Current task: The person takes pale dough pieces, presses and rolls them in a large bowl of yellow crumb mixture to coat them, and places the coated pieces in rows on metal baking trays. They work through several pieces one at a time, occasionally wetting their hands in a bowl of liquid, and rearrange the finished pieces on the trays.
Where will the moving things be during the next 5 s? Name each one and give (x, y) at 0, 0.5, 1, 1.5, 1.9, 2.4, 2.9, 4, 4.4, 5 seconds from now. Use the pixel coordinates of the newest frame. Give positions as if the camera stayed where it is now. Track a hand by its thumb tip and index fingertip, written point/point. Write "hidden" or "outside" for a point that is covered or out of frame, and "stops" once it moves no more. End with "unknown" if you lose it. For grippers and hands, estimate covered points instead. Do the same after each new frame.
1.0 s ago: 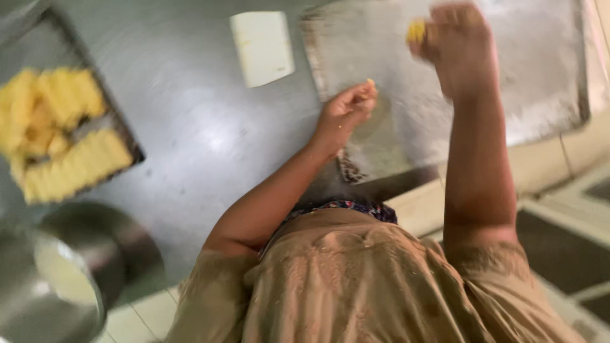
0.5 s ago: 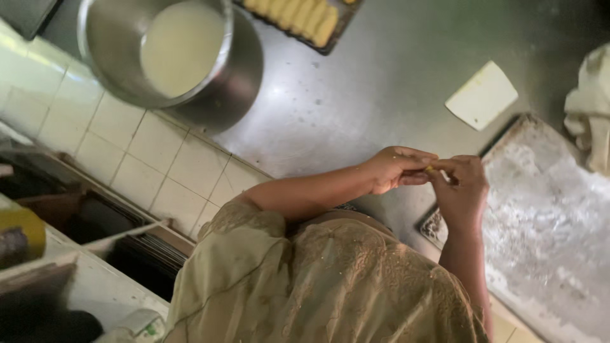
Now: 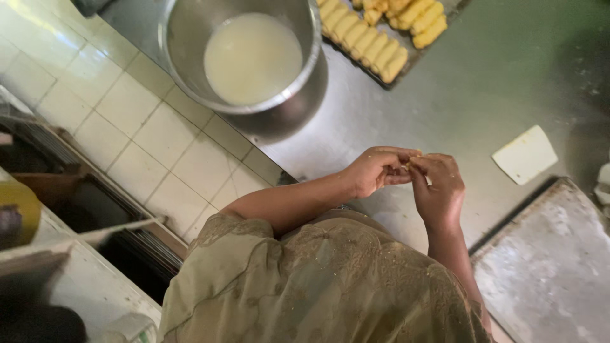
small yellow crumb-dough lump: (410, 165) (376, 131) (383, 122) (386, 141) (395, 147) (402, 151) (398, 148) (399, 151) (397, 149) (391, 146)
left hand: (402, 157)/(416, 157) (371, 139)/(381, 131) (378, 131)/(383, 126) (379, 138)/(391, 127) (381, 144)/(390, 133) (392, 146)/(398, 143) (391, 147)/(395, 140) (390, 148)/(396, 142) (391, 149)/(396, 143) (381, 151)/(394, 143)
right hand: (411, 166)/(413, 160) (371, 140)/(366, 132) (384, 131)/(380, 123) (390, 147)/(389, 133) (396, 147)/(395, 140) (399, 151)/(402, 142) (397, 152)/(401, 143) (397, 154)/(399, 147) (389, 158)/(397, 148) (392, 152)/(397, 143)

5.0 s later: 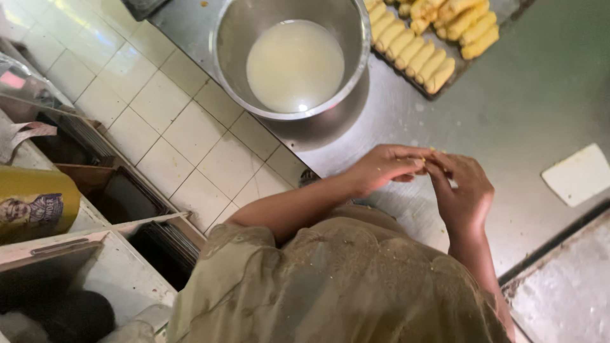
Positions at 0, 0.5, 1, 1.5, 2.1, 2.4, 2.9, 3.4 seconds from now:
small yellow crumb-dough lump: (429, 158) (437, 117) (476, 45) hidden hidden hidden hidden hidden
left hand: (417, 162)/(431, 154) (385, 139)/(406, 100) (382, 125)/(411, 88) (394, 130)/(423, 96) (387, 136)/(397, 111) (382, 137)/(392, 113) (352, 126)/(360, 100) (308, 113)/(315, 90)
right hand: (431, 164)/(436, 155) (444, 125)/(443, 112) (473, 41)/(478, 40) (459, 70)/(482, 51) (460, 161)/(460, 147) (466, 157)/(465, 142) (458, 160)/(461, 144) (402, 156)/(408, 141)

